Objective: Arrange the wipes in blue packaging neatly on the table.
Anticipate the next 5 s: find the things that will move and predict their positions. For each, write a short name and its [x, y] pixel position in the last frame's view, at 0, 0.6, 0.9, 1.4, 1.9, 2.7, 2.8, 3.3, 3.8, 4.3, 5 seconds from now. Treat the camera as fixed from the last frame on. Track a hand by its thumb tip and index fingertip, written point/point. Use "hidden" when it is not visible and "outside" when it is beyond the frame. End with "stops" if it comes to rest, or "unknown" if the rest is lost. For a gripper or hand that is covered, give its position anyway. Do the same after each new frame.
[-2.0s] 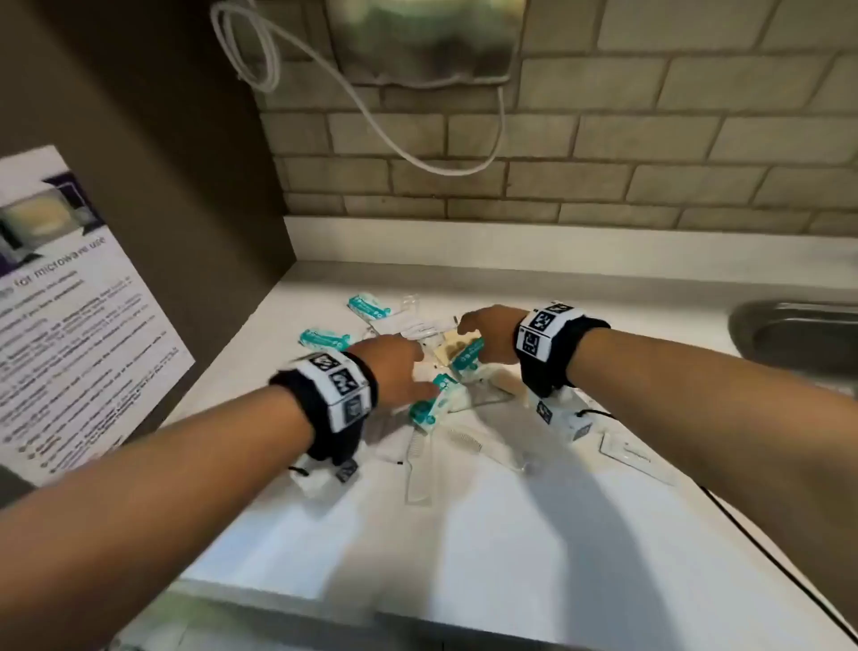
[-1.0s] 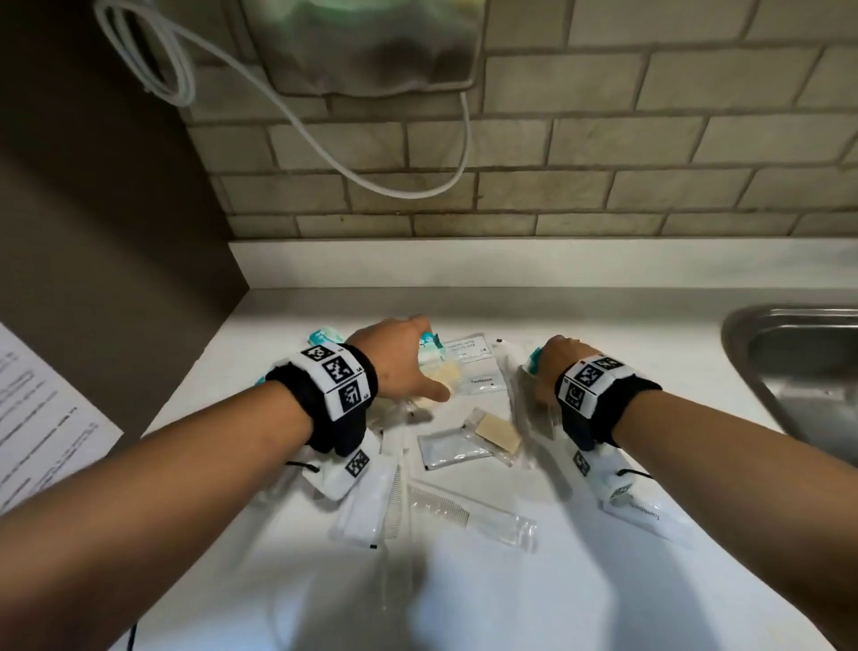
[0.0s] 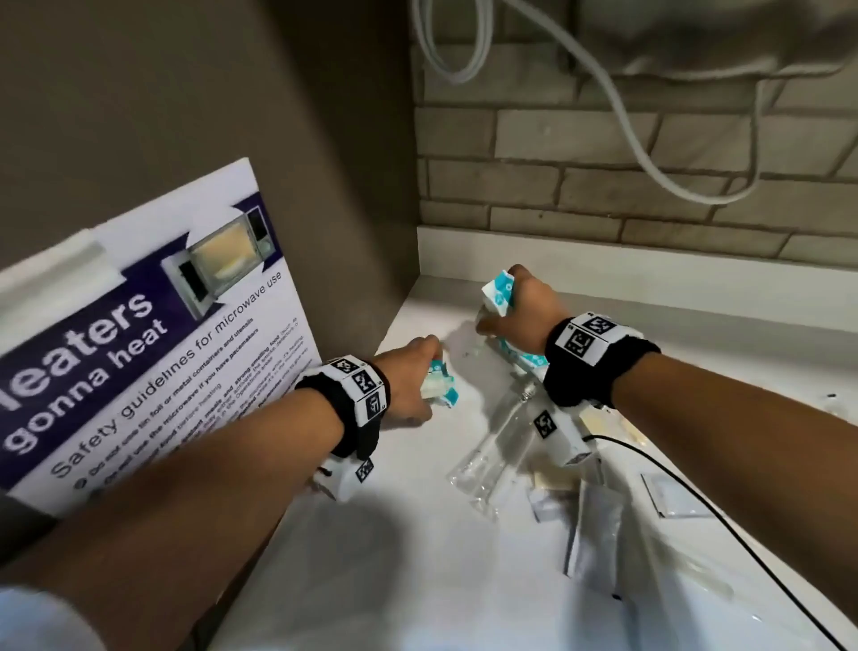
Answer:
blue wipe packet: [446, 395] [443, 423] [432, 423] stops
blue wipe packet: [436, 381] [445, 396] [434, 388] [434, 388] [434, 388] [434, 388] [434, 388] [434, 388] [434, 388] [434, 388] [420, 396]
blue wipe packet: [499, 291] [469, 338] [481, 341] [464, 304] [444, 347] [444, 354] [440, 352] [435, 344] [428, 338] [421, 345] [401, 366]
blue wipe packet: hidden [518, 304] [517, 317] [510, 308] [465, 287] [447, 345] [447, 345] [447, 345] [447, 345] [425, 342] [421, 342]
blue wipe packet: [526, 358] [526, 358] [526, 358] [526, 358] [526, 358] [481, 329] [459, 327] [439, 326] [426, 323] [418, 322] [432, 328]
left hand: [423, 414]/[435, 369] [441, 442]/[439, 399] [491, 381]/[473, 304] [452, 285]/[446, 291] [421, 333]/[425, 333] [446, 383]/[450, 352] [446, 382]/[449, 351] [447, 379]/[446, 347] [448, 380]/[436, 345] [436, 378]/[425, 346] [431, 421]/[416, 385]
right hand: [478, 325]/[500, 290] [492, 346]/[501, 310] [487, 363]/[494, 328] [491, 306]/[497, 295] [476, 290]/[481, 276] [494, 342]/[491, 324] [473, 335]/[468, 321] [453, 335]/[446, 323] [445, 329]/[435, 316] [432, 341]/[416, 328] [436, 388]/[424, 373]

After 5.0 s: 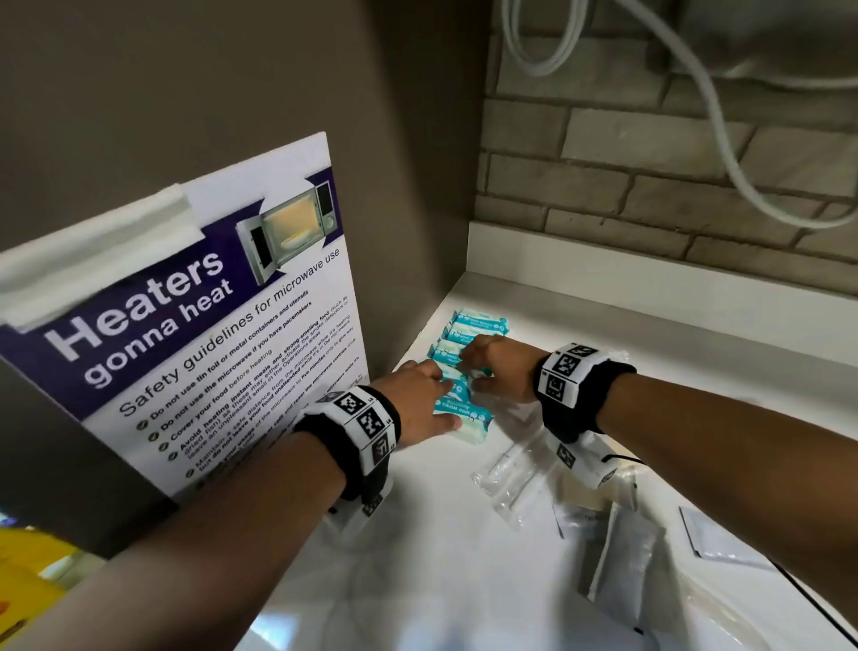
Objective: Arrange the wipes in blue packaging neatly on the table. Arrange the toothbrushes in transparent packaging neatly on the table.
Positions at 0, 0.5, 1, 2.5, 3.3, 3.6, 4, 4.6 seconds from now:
blue wipe packet: [464, 419] [466, 416] [467, 422] [467, 423] [444, 407] [444, 406] [445, 406] hidden
blue wipe packet: [457, 391] [463, 388] [463, 389] [438, 381] [435, 384] [435, 383] [448, 382] [448, 382]
toothbrush in clear wrapper: [509, 462] [509, 462] [509, 462] [509, 462] [509, 462] [509, 462] [509, 462] [523, 441]
left hand: [463, 416]/[451, 379] [464, 417]/[452, 385] [474, 398]/[461, 360] [468, 440]/[470, 397] [441, 442]/[442, 401] [444, 440]/[442, 403] [448, 425]/[448, 395] [540, 441]/[500, 427]
right hand: [471, 385]/[460, 368] [472, 372]/[458, 360] [473, 343]/[462, 330] [475, 380]/[448, 367] [480, 380]/[446, 368] [479, 376]/[446, 368] [501, 368]/[458, 347] [576, 453]/[593, 444]

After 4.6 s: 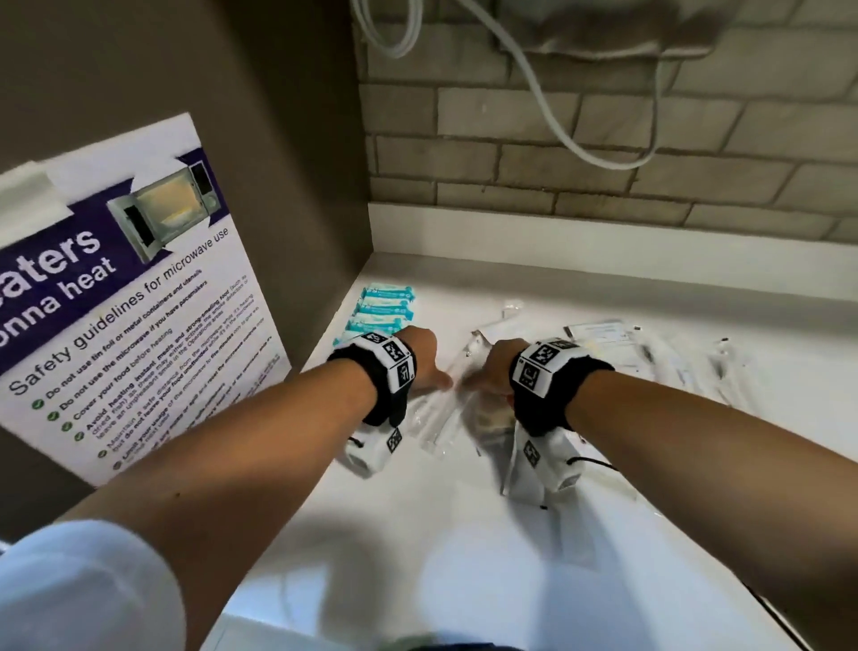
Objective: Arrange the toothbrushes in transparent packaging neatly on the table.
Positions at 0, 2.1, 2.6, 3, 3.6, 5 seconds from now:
toothbrush in clear wrapper: [442, 389] [668, 311] [672, 305] [607, 276] [462, 291] [462, 314]
toothbrush in clear wrapper: [453, 409] hidden hidden hidden [481, 314] [473, 337]
toothbrush in clear wrapper: [666, 365] [666, 365] [683, 361] [629, 288] [467, 302] [475, 327]
toothbrush in clear wrapper: [733, 376] [767, 357] [772, 361] [708, 300] hidden hidden
silver-white sachet: [526, 470] [526, 470] [526, 470] [526, 470] [526, 470] [542, 462]
left hand: [454, 383]/[417, 377] [685, 335]/[647, 312] [689, 328]/[657, 307] [628, 287]/[601, 282] [508, 271]/[487, 284] [504, 303]/[465, 299]
right hand: [484, 386]/[499, 377] [758, 393]/[751, 387] [785, 442]/[759, 412] [687, 309]/[687, 311] [497, 359]/[506, 297] [532, 380]/[514, 342]

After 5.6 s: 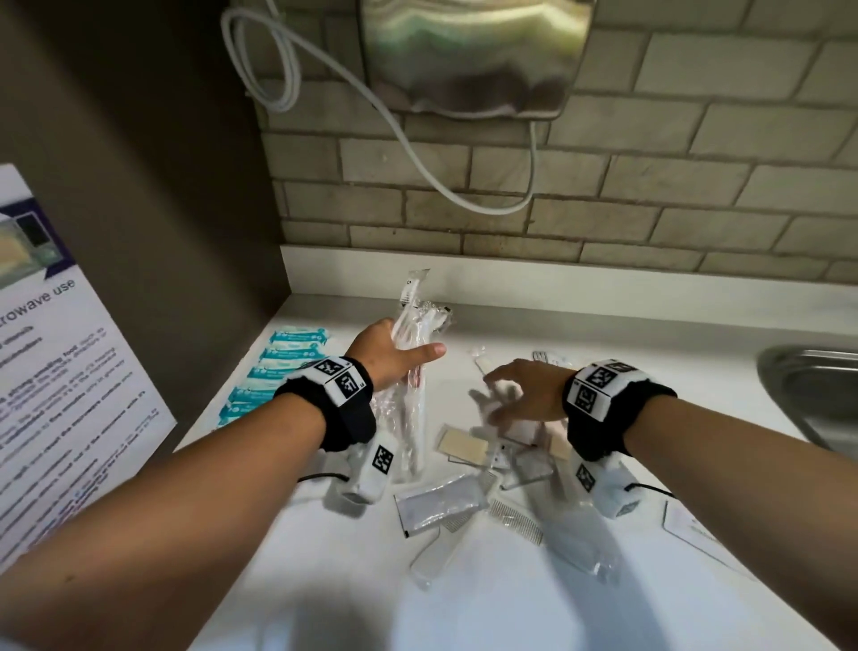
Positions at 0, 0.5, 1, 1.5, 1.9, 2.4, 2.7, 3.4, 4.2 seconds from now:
toothbrush in clear wrapper: [404, 356] [377, 341] [352, 355] [302, 355] [300, 379] [297, 377] [295, 375] [293, 369] [290, 361]
toothbrush in clear wrapper: [414, 383] [409, 386] [389, 394] [370, 395] [370, 395] [367, 384] [359, 396] [312, 381] [312, 381]
toothbrush in clear wrapper: [425, 362] [420, 386] [427, 394] [413, 400] [418, 403] [427, 388] [416, 398] [382, 397] [388, 357]
toothbrush in clear wrapper: hidden hidden hidden hidden hidden hidden [429, 415] [416, 358] [416, 358]
left hand: [444, 345]/[410, 342] [407, 338]/[392, 362] [387, 359]/[380, 392] [342, 355]/[330, 375] [365, 378]/[357, 376] [411, 403]/[418, 383] [394, 426]/[401, 406] [355, 396]/[336, 389] [335, 373]/[371, 346]
right hand: [486, 422]/[484, 379] [416, 402]/[426, 380] [419, 390]/[441, 381] [386, 410]/[395, 380] [412, 395]/[415, 365] [416, 374]/[430, 343] [408, 382]/[417, 359] [357, 423]/[364, 385] [370, 400]/[368, 366]

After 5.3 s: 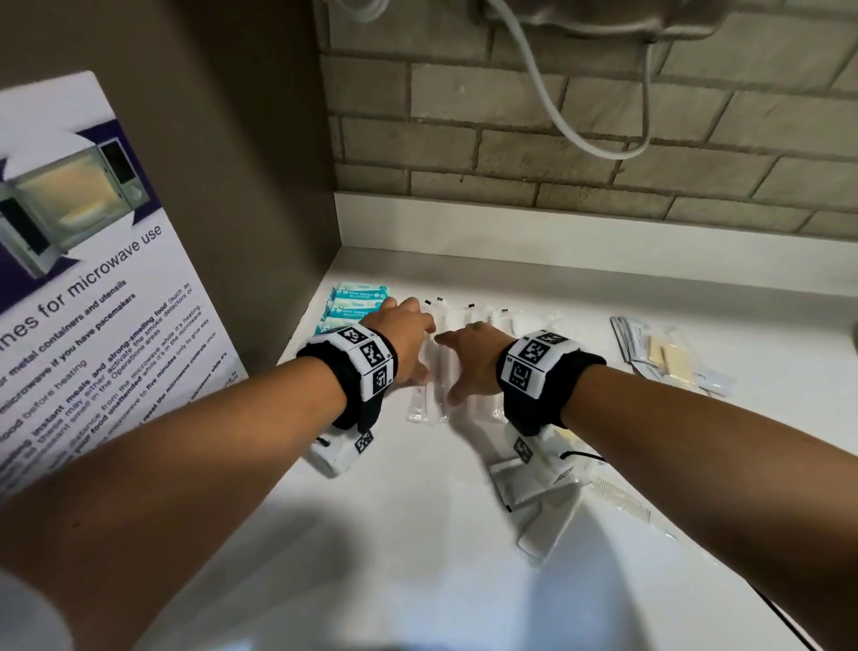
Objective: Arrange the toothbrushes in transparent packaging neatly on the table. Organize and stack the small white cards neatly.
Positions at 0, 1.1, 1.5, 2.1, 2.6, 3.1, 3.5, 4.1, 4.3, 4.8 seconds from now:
toothbrush in clear wrapper: [421, 369] [397, 350] [413, 319] stops
toothbrush in clear wrapper: [441, 360] [430, 353] [430, 353] [425, 310] [425, 310] [425, 310] [425, 310] [425, 310] [425, 310] hidden
toothbrush in clear wrapper: [470, 321] [470, 321] [470, 321] [476, 363] [466, 363] [492, 366] [501, 371] stops
toothbrush in clear wrapper: [501, 323] [501, 323] [501, 323] [499, 367] [492, 366] [512, 367] [511, 368] [521, 372] stops
left hand: [434, 379]/[432, 330] [420, 386]/[410, 342] [424, 393]/[408, 352] [488, 388]/[483, 345] [479, 393]/[465, 347] [507, 388]/[490, 340] [507, 405]/[490, 353] [510, 405]/[493, 355] [511, 404]/[491, 359] [530, 382]/[514, 341]
right hand: [446, 400]/[440, 336] [437, 397]/[435, 329] [439, 395]/[436, 321] [496, 397]/[493, 341] [487, 399]/[489, 348] [518, 379]/[514, 321] [521, 405]/[519, 348] [533, 408]/[525, 348] [533, 408]/[525, 348] [541, 388]/[540, 336]

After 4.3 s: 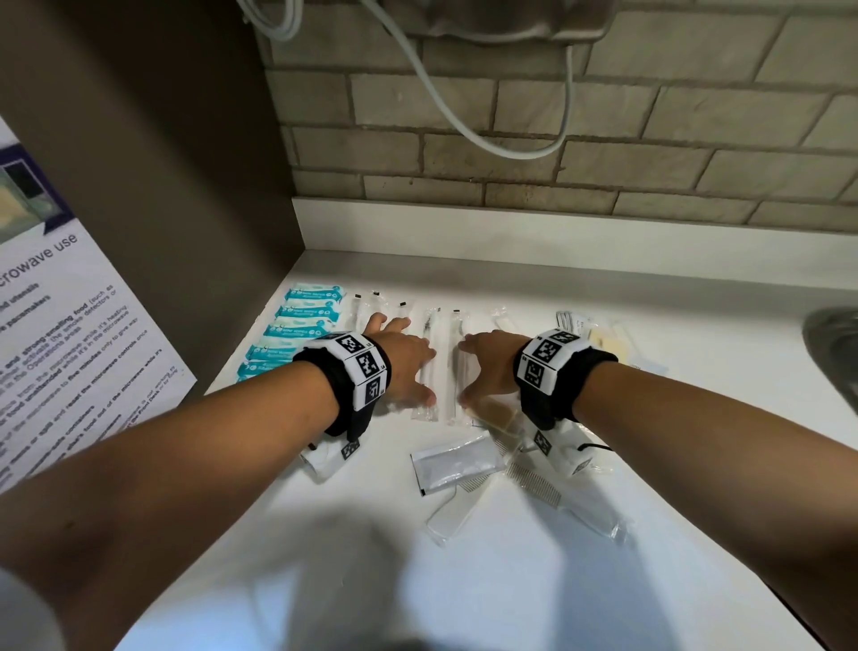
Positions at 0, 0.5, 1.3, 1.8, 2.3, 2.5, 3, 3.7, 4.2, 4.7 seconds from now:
small white cards: [571, 322] [571, 322] [570, 344] [575, 341] [574, 301] [572, 313] [629, 354] [522, 329] [493, 336] [533, 333]
left hand: [439, 395]/[430, 353] [455, 374]/[449, 336] [585, 335]/[574, 305] [585, 336]/[560, 325] [581, 302]/[579, 277] [580, 313]/[580, 291] [642, 356]/[649, 291] [531, 324]/[538, 262] [505, 341]/[494, 317] [535, 331]/[541, 329]
right hand: [460, 398]/[462, 342] [464, 379]/[473, 330] [608, 382]/[593, 336] [626, 388]/[610, 349] [614, 378]/[611, 336] [617, 381]/[616, 353] [740, 513]/[754, 499] [601, 419]/[604, 380] [549, 465]/[549, 417] [598, 456]/[599, 431]

